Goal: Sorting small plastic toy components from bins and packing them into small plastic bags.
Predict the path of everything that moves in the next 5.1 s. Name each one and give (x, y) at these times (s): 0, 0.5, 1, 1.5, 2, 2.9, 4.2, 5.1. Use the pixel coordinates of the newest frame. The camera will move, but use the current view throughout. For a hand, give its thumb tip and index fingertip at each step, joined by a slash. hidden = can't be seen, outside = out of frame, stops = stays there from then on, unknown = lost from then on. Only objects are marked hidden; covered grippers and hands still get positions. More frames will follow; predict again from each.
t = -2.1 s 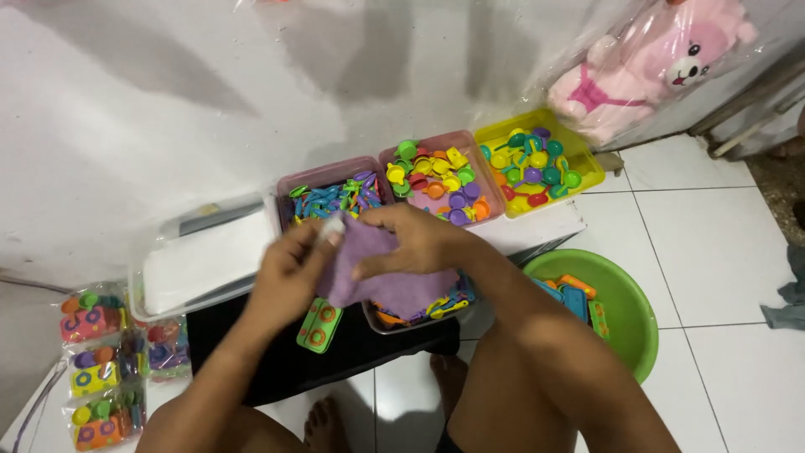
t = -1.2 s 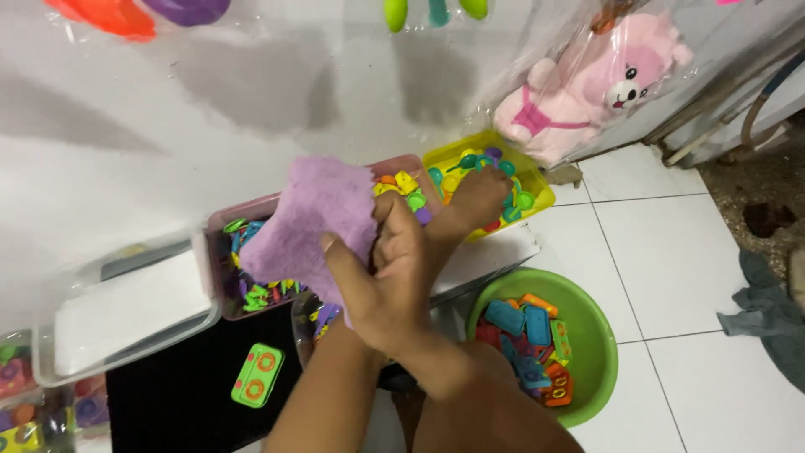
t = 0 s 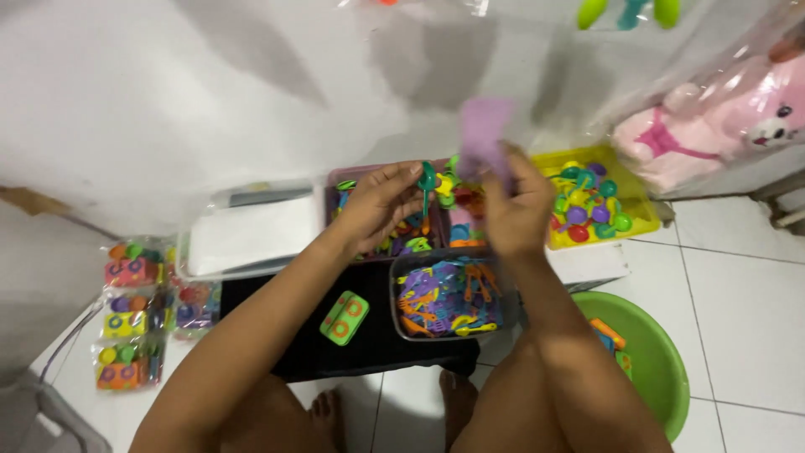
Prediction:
purple and grey cleaning cloth: (484, 138) (342, 190) (355, 235) (363, 226) (390, 204) (379, 225) (362, 237) (366, 235)
teal toy frying pan: (428, 180) (329, 195) (328, 203) (351, 205) (347, 210) (363, 230) (355, 222) (358, 212)
left hand: (417, 168)/(426, 169) (345, 209)/(329, 178) (344, 219)/(330, 184) (350, 213)/(355, 200) (356, 227)/(339, 186) (351, 238)/(351, 190) (340, 219)/(341, 195) (352, 236)/(358, 198)
right hand: (485, 172)/(483, 154) (348, 215)/(328, 222) (357, 226)/(347, 205) (373, 225)/(347, 217) (393, 203)/(386, 187) (376, 222)/(383, 206) (357, 207)/(370, 208) (359, 229)/(370, 215)

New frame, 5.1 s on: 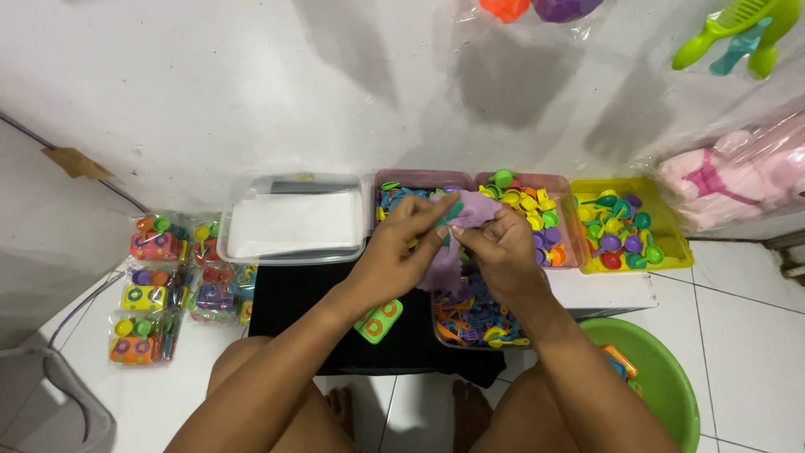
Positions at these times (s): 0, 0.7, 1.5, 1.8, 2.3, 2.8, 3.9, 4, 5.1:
purple and grey cleaning cloth: (455, 237) (467, 218) (491, 203) (469, 224) (467, 243) (465, 231) (463, 231) (464, 235) (468, 213)
teal toy frying pan: (452, 211) (445, 230) (443, 228) (451, 221) (448, 234) (442, 223) (449, 228) (449, 237) (450, 241)
left hand: (443, 236)/(456, 197) (451, 238)/(453, 212) (442, 240)/(435, 207) (440, 231)/(442, 197) (442, 241)/(454, 205) (443, 229)/(439, 199) (438, 232)/(437, 204) (439, 241)/(437, 217) (437, 249)/(431, 196)
right hand: (449, 229)/(462, 215) (459, 219)/(482, 204) (482, 211)/(504, 200) (442, 233)/(458, 208) (455, 225)/(459, 212) (457, 217)/(464, 203) (462, 220)/(468, 207) (462, 221)/(469, 210) (458, 220)/(466, 213)

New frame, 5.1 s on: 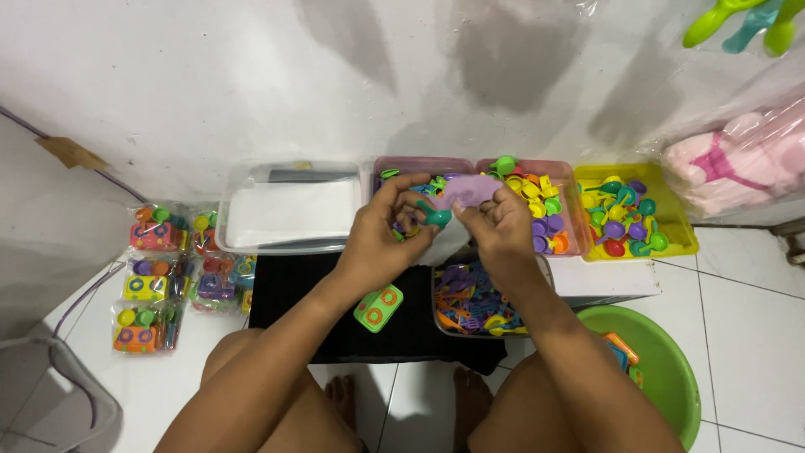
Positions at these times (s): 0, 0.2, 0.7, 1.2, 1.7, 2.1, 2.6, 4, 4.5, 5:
purple and grey cleaning cloth: (465, 195) (472, 198) (525, 198) (500, 228) (495, 234) (543, 209) (542, 207) (425, 217) (454, 229) (484, 201)
teal toy frying pan: (436, 216) (428, 211) (386, 286) (377, 286) (369, 286) (361, 286) stops
purple toy pot: hidden hidden hidden hidden hidden hidden hidden (410, 198) (428, 218) (419, 201)
left hand: (434, 233)/(427, 177) (418, 226)/(414, 179) (377, 291)/(386, 276) (414, 294)/(410, 278) (457, 254)/(452, 255) (478, 233)/(474, 234) (507, 184)/(500, 186) (410, 219)/(405, 184) (424, 232)/(427, 211) (419, 212)/(417, 185)
right hand: (455, 202)/(463, 195) (494, 181)/(503, 176) (580, 178)/(573, 174) (579, 157)/(506, 164) (519, 204)/(527, 217) (568, 183)/(574, 197) (582, 166)/(565, 165) (442, 208)/(429, 207) (470, 227)/(459, 199) (517, 180)/(504, 169)

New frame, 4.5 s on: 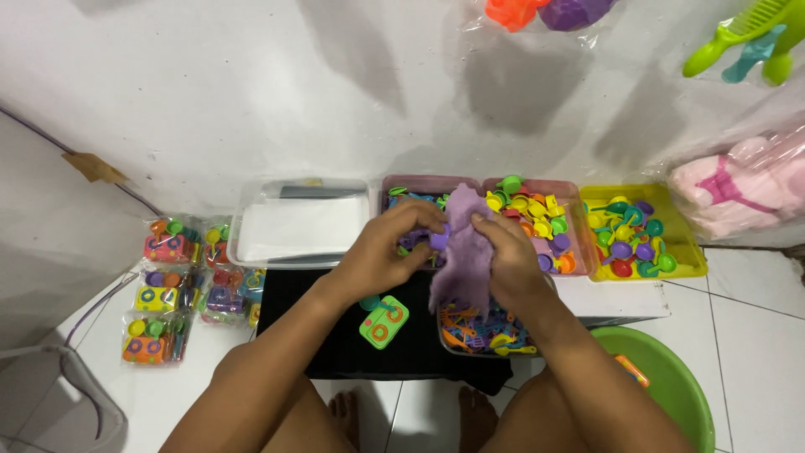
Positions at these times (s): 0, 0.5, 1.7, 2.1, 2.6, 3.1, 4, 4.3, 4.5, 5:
purple and grey cleaning cloth: (463, 249) (492, 223) (445, 254) (461, 240) (450, 240) (456, 255) (460, 237) (462, 229) (467, 235) (459, 254)
purple toy pot: (439, 238) (430, 222) (429, 225) (419, 214) (431, 224) (444, 237) (455, 230) (454, 223) (456, 237) (459, 246)
left hand: (435, 251)/(439, 232) (430, 232)/(429, 206) (430, 243)/(432, 222) (420, 228)/(419, 198) (447, 243)/(427, 212) (463, 261)/(439, 232) (452, 245)/(443, 216) (458, 254)/(461, 238) (455, 261)/(463, 252) (450, 258)/(463, 262)
right hand: (479, 247)/(469, 220) (525, 204)/(512, 193) (464, 267)/(453, 250) (493, 248)/(492, 226) (488, 222)/(481, 245) (466, 246)/(461, 227) (475, 238)/(486, 236) (472, 258)/(476, 219) (473, 252)/(472, 226) (474, 237)/(459, 220)

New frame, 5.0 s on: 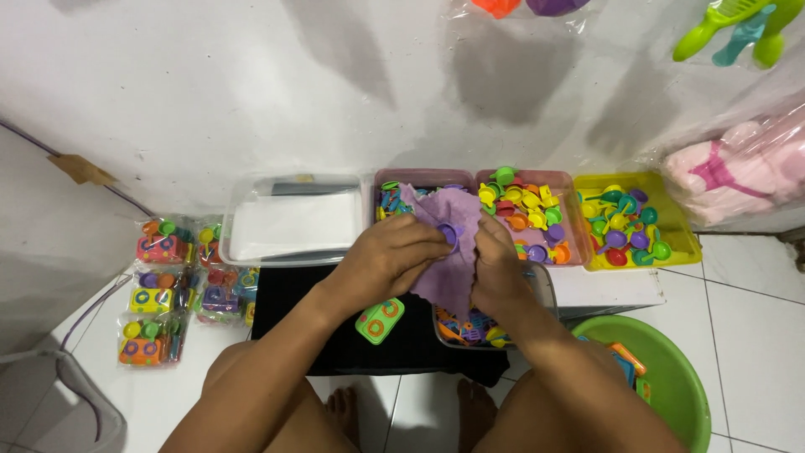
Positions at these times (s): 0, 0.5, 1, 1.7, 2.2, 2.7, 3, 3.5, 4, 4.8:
purple and grey cleaning cloth: (449, 245) (451, 258) (479, 213) (453, 281) (461, 219) (424, 249) (435, 253) (441, 231) (424, 240) (515, 240)
purple toy pot: (447, 237) (448, 238) (423, 233) (436, 245) (418, 212) (425, 218) (417, 215) (403, 210) (427, 218) (391, 263)
left hand: (438, 249)/(451, 252) (435, 255)/(439, 252) (419, 253)/(429, 223) (434, 253)/(435, 233) (410, 211)/(413, 195) (417, 236)/(419, 204) (429, 248)/(435, 238) (405, 229)/(399, 197) (436, 236)/(422, 229) (389, 282)/(379, 273)
right hand: (463, 228)/(448, 211) (463, 225)/(451, 208) (475, 228)/(468, 207) (448, 246)/(455, 236) (462, 217)/(464, 206) (421, 255)/(424, 235) (440, 250)/(428, 231) (475, 205)/(456, 192) (454, 215)/(446, 205) (527, 189)/(539, 199)

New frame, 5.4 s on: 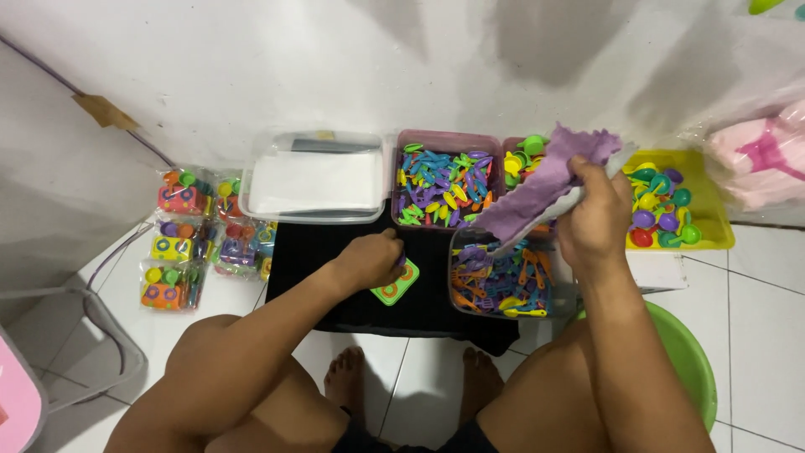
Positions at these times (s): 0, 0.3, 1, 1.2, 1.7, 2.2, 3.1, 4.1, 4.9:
purple and grey cleaning cloth: (543, 189) (562, 178) (554, 178) (550, 178) (547, 175) (551, 176) (438, 170) (432, 173) (434, 179)
left hand: (398, 270)/(393, 255) (408, 258)/(392, 251) (458, 203)/(453, 197) (456, 202)/(451, 194) (472, 204)/(459, 192) (465, 199)/(452, 193) (436, 158)/(437, 165) (417, 156)/(426, 145) (420, 158)/(427, 175)
right hand: (580, 162)/(583, 151) (597, 154)/(584, 148) (590, 152)/(585, 154) (584, 149)/(578, 150) (580, 152)/(570, 155) (585, 148)/(577, 151) (430, 205)/(432, 159) (426, 203)/(424, 160) (424, 202)/(422, 163)

